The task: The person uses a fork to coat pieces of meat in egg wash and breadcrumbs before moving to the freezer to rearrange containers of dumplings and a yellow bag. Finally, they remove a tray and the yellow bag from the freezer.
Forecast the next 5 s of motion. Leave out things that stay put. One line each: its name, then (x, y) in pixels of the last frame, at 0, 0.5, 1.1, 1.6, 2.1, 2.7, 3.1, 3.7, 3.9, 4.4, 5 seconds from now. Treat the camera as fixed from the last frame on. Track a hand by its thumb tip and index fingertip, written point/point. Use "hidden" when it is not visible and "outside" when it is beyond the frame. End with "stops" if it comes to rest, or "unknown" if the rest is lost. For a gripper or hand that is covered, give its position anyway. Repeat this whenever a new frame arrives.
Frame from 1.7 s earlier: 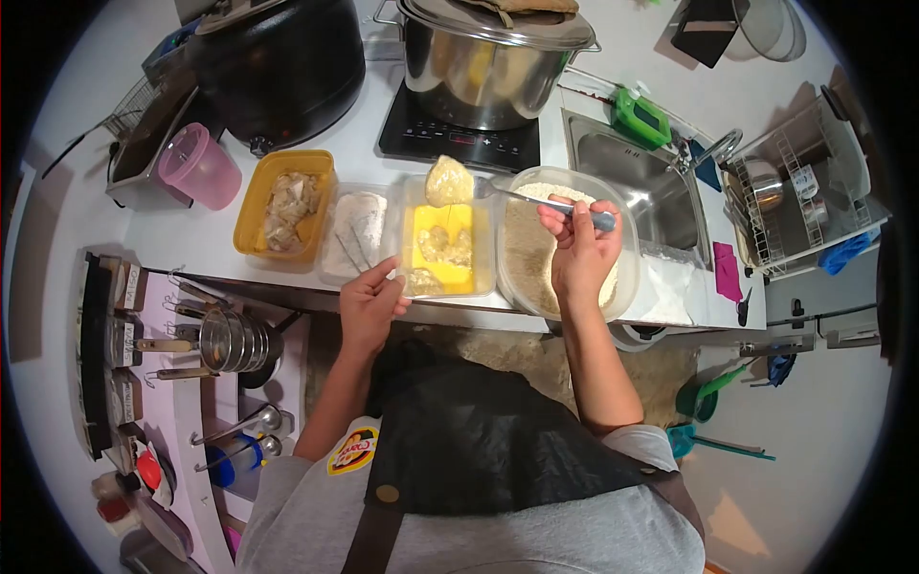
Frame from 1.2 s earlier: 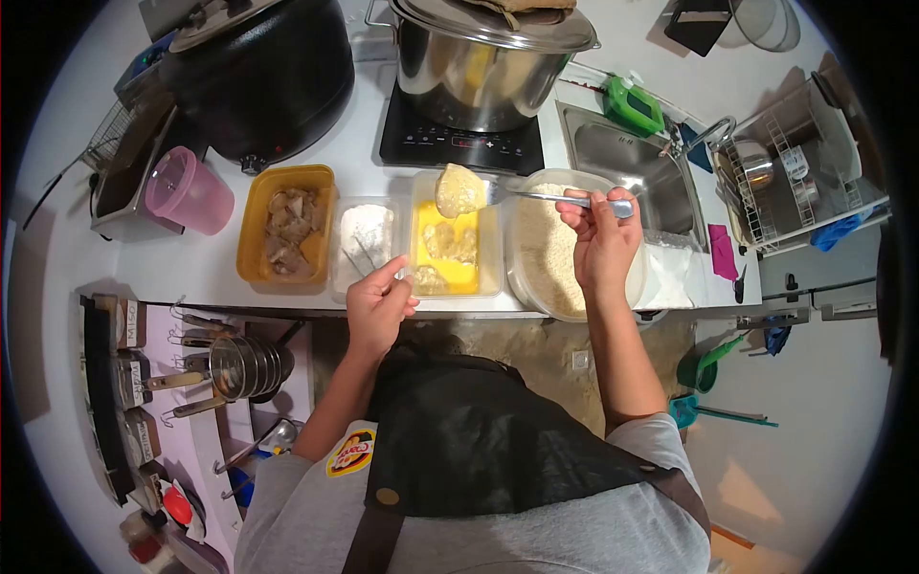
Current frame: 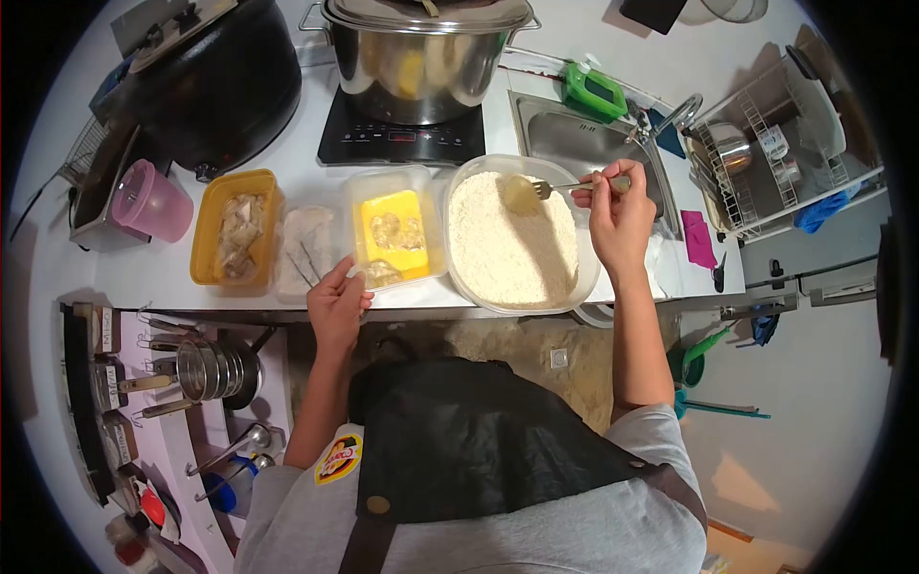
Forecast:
metal fork: (574, 187) (591, 173) (437, 189) (425, 200) (422, 187) (430, 183) (452, 180) (460, 164) (449, 177) (454, 165) (592, 185)
clear container of egg wash: (395, 228) (391, 231) (385, 240) (373, 236) (373, 236) (366, 231) (372, 238) (371, 242) (370, 240) (369, 241) (378, 240)
piece of meat: (385, 230) (385, 230) (385, 230) (385, 230) (385, 230) (348, 216) (364, 211) (357, 190) (358, 208) (358, 196) (503, 191)
left hand: (360, 271)/(353, 254) (354, 275)/(349, 255) (334, 286)/(332, 262) (326, 283)/(321, 260) (328, 286)/(324, 262) (324, 280)/(319, 257) (332, 284)/(326, 264) (331, 289)/(325, 269) (331, 287)/(324, 265) (329, 286)/(324, 266) (339, 286)/(331, 264)
right hand: (600, 173)/(607, 169) (617, 164)/(626, 162) (460, 152)/(468, 146) (466, 158)/(472, 154) (444, 154)/(454, 148) (473, 147)/(481, 143) (493, 148)/(502, 143) (510, 134)/(518, 129) (497, 140)/(505, 136) (503, 133)/(509, 130) (638, 166)/(644, 162)

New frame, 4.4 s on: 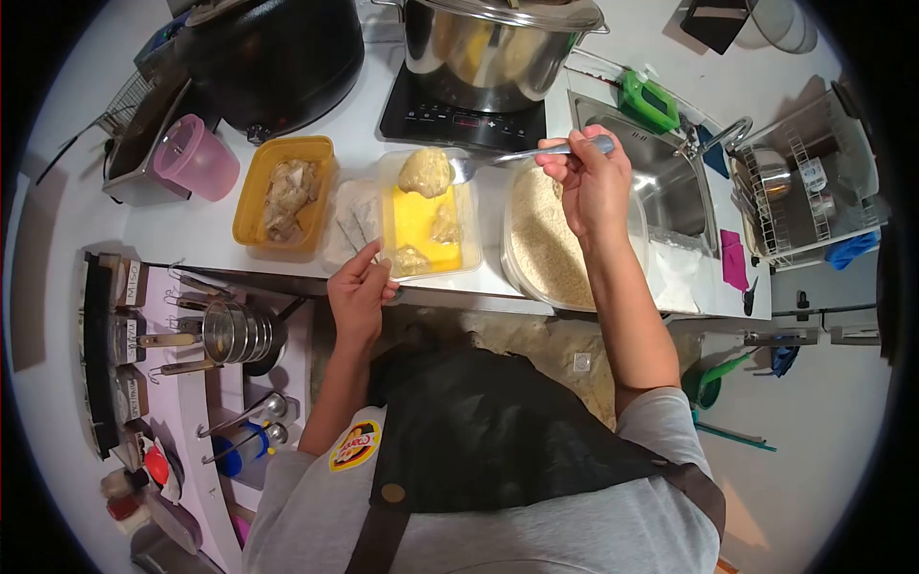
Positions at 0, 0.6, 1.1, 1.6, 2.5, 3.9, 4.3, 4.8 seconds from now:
metal fork: (528, 154) (652, 192) (636, 205) (500, 198) (474, 199) (515, 146) (528, 148) (629, 160)
clear container of egg wash: (429, 218) (437, 219) (440, 217) (439, 224) (433, 227) (436, 230) (438, 229) (445, 227)
piece of meat: (425, 172) (568, 186) (550, 211) hidden hidden (549, 219) stops
piece of meat: (445, 225) (445, 225) (445, 225) (445, 225) (435, 263) (435, 192) (445, 193) (550, 169)
right hand: (579, 130)/(584, 128) (696, 180)/(701, 177) (679, 184)/(680, 184) (524, 174)/(531, 169) (492, 149)/(494, 151) (559, 107)/(557, 108) (567, 111)/(562, 114) (667, 141)/(666, 138)

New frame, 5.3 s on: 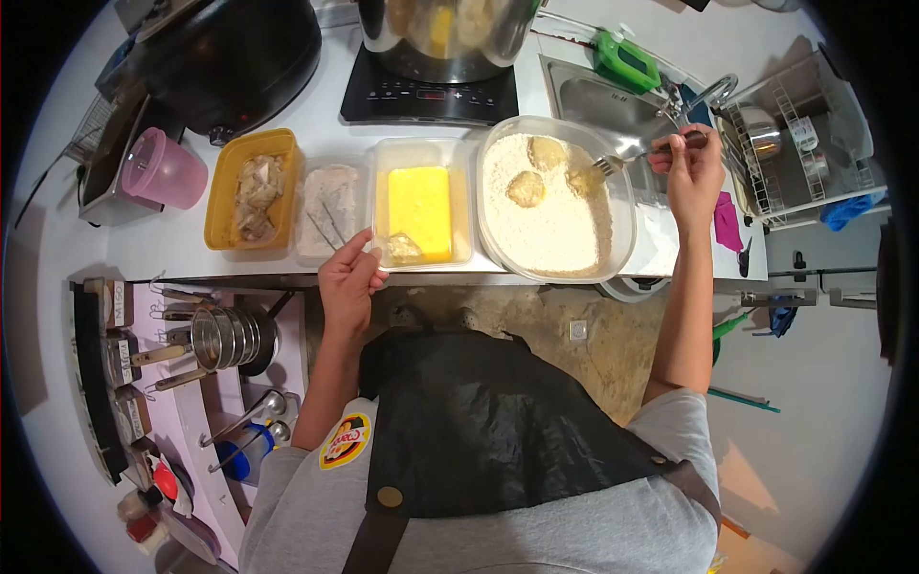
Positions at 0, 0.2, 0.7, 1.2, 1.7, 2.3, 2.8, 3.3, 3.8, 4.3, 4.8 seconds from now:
metal fork: (646, 151) (646, 150) (488, 155) (443, 177) (451, 165) (446, 182) (461, 167) (471, 153) (499, 126) (490, 145) (653, 190)
piece of meat: (402, 247) (402, 247) (402, 247) (402, 247) (402, 247) (386, 250) (386, 227) (387, 215) (401, 180) (403, 190) (573, 210)
left hand: (376, 248)/(371, 227) (376, 248)/(371, 227) (371, 250)/(367, 230) (358, 251)/(353, 228) (361, 249)/(356, 227) (363, 251)/(360, 228) (356, 249)/(352, 228) (356, 252)/(353, 231) (373, 253)/(370, 235) (363, 246)/(362, 239) (322, 243)/(328, 244)
right hand: (675, 130)/(680, 125) (667, 128)/(674, 125) (524, 105)/(536, 93) (458, 134)/(465, 127) (464, 134)/(472, 124) (459, 133)/(464, 128) (492, 115)/(499, 108) (503, 106)/(510, 96) (538, 89)/(547, 80) (533, 105)/(540, 96) (694, 164)/(700, 157)

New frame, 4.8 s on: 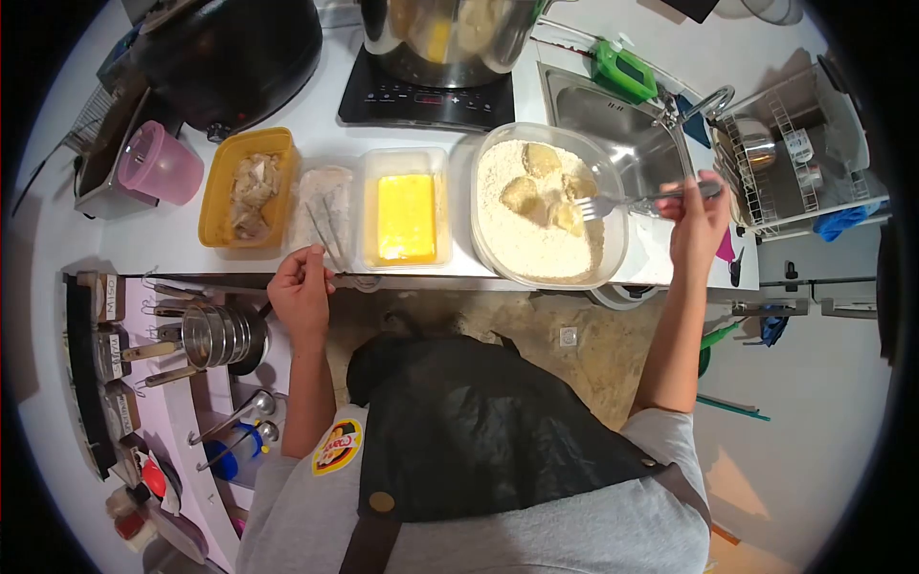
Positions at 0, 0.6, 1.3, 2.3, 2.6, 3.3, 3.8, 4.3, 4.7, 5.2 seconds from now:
metal fork: (646, 199) (650, 220) (395, 227) (389, 243) stops
piece of meat: (566, 217) (553, 233) (553, 233) (553, 233) (553, 233) (553, 233) hidden hidden hidden hidden
left hand: (316, 243)/(321, 245) (324, 239)/(328, 240) (350, 254)/(348, 256) (516, 303)/(523, 290) (503, 283)/(512, 280) (406, 327)/(409, 327) (363, 375)/(357, 376) (358, 336)/(356, 338) (366, 347)/(359, 349) (363, 346)/(357, 345)
right hand: (688, 174)/(694, 167) (706, 211)/(723, 212) (389, 274)/(401, 263) (584, 246)/(584, 204) (573, 268)/(582, 221) (576, 271)/(585, 232) (586, 238)/(584, 207) (583, 247)/(584, 216) (580, 271)/(586, 224) (595, 231)/(596, 204)

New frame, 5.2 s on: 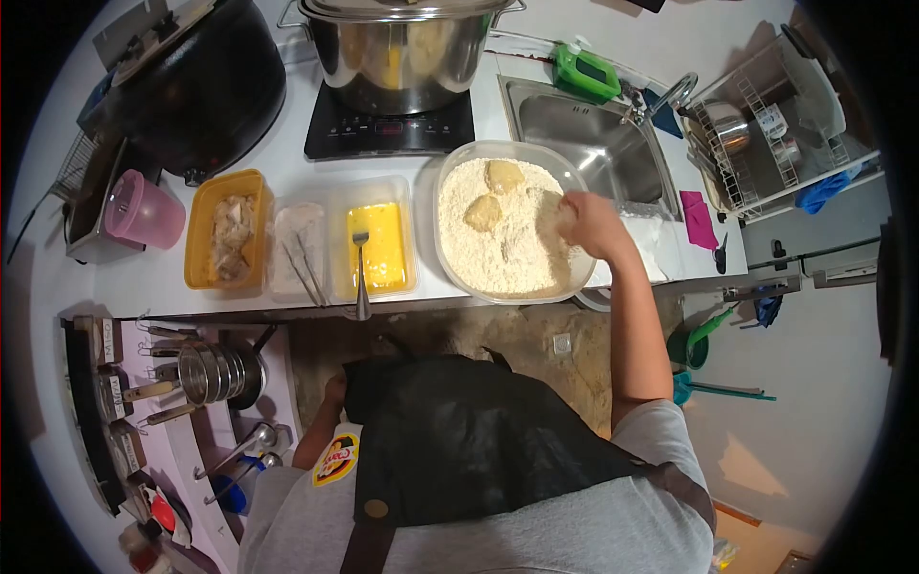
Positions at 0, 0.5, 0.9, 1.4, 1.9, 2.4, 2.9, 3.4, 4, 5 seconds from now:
left hand: (354, 373)/(349, 372) (355, 379)/(350, 377) (355, 383)/(350, 380) (358, 376)/(352, 372) (355, 380)/(350, 377) (351, 359)/(351, 361) (361, 358)/(359, 353) (473, 334)/(477, 327) (477, 294)/(480, 284) (477, 293)/(481, 286)
right hand: (563, 240)/(562, 213) (543, 236)/(540, 223) (530, 292)/(549, 250) (534, 206)/(532, 180) (538, 279)/(547, 246) (513, 224)/(511, 201) (539, 279)/(551, 245) (520, 216)/(517, 192) (545, 277)/(544, 242) (523, 275)/(508, 245)

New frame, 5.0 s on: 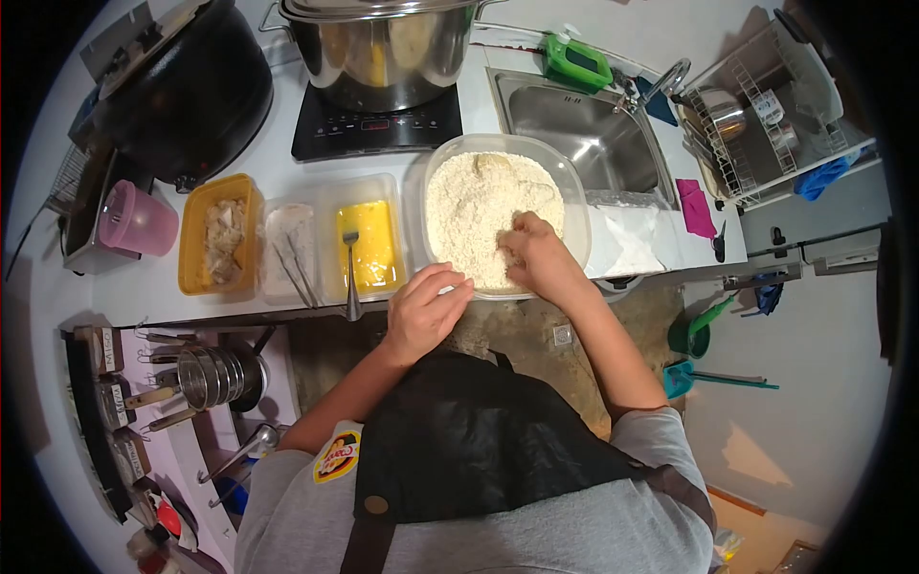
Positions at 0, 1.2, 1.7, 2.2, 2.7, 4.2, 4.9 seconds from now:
right hand: (514, 269)/(498, 240) (536, 250)/(533, 247) (500, 263)/(489, 263) (532, 253)/(526, 251) (463, 224)/(459, 220) (491, 281)/(474, 279) (499, 239)/(479, 236)

